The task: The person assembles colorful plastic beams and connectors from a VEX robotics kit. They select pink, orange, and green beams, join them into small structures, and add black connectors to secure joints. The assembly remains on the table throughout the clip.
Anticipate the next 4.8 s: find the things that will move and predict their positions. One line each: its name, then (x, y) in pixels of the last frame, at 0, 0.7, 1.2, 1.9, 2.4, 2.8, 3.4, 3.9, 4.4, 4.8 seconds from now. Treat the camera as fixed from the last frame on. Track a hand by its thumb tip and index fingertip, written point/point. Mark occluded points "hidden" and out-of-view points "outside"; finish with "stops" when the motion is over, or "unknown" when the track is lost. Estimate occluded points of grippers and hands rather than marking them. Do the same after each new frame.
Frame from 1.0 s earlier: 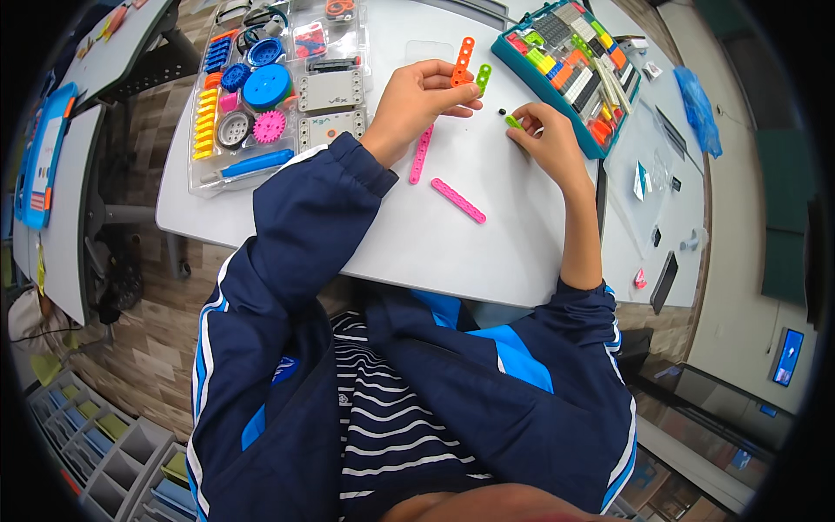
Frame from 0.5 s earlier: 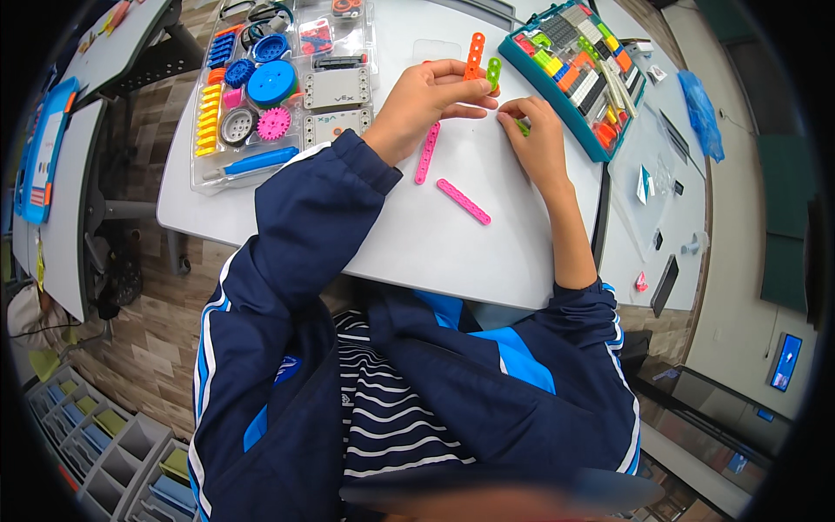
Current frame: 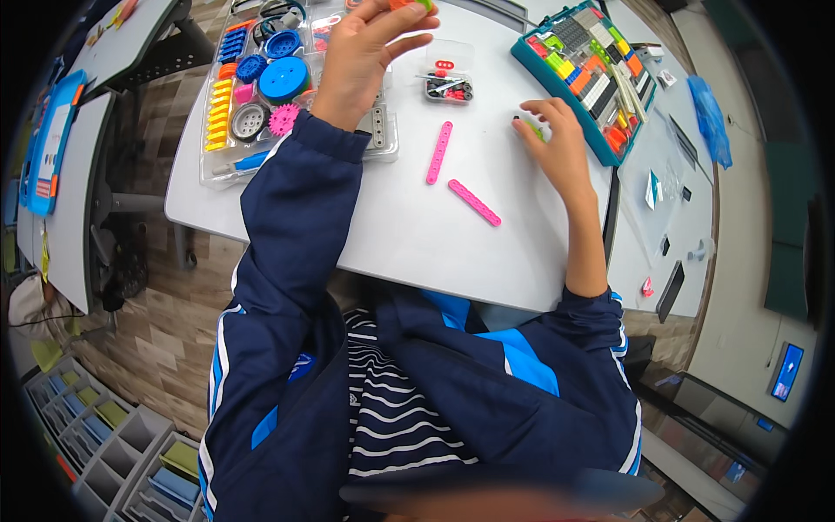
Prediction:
orange perforated beam: (402, 4) (501, 79) (509, 93) (512, 103) (501, 92) (498, 101) (498, 108) (495, 106) (456, 87) (459, 91)
short green beam: (425, 4) (515, 100) (517, 114) (521, 125) (520, 125) (517, 133) (512, 144) (504, 131) (489, 92) (495, 98)
short green beam: (538, 132) (536, 128) (548, 121) (544, 130) (533, 128) (529, 132) (525, 140) (529, 140) (510, 89) (512, 90)
left hand: (417, 7)/outside (509, 109)/(506, 98) (513, 124)/(507, 110) (509, 134)/(506, 122) (516, 119)/(513, 113) (519, 135)/(515, 124) (517, 128)/(513, 133) (514, 139)/(513, 133) (486, 78)/(495, 83) (487, 82)/(496, 89)
right hand: (518, 123)/(527, 111) (540, 127)/(525, 118) (549, 125)/(538, 112) (541, 133)/(534, 119) (530, 130)/(531, 113) (525, 138)/(524, 121) (518, 153)/(520, 129) (516, 151)/(522, 132) (515, 125)/(517, 108) (522, 123)/(516, 113)

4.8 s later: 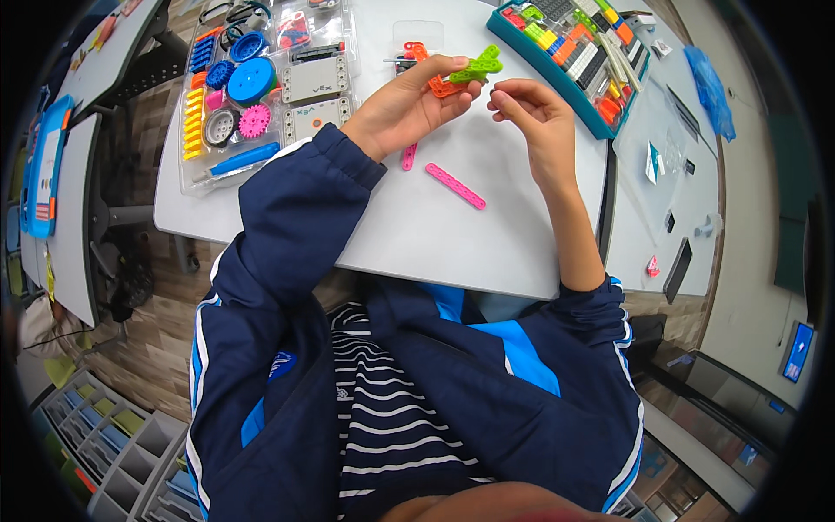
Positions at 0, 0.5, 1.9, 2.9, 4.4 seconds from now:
orange perforated beam: (429, 70) (436, 76) (446, 97) (443, 96) (428, 94)
short green beam: (468, 74) (474, 86) (490, 94) (491, 92) (489, 98)
short green beam: (485, 64) (493, 81) (519, 106) (521, 100) (502, 82)
left hand: (456, 58)/(470, 65) (465, 69)/(478, 77) (496, 113)/(500, 84) (499, 108)/(494, 82) (478, 86)/(486, 86)
right hand: (500, 98)/(494, 88) (502, 94)/(492, 85) (504, 121)/(505, 75) (507, 110)/(507, 76) (514, 99)/(513, 75)

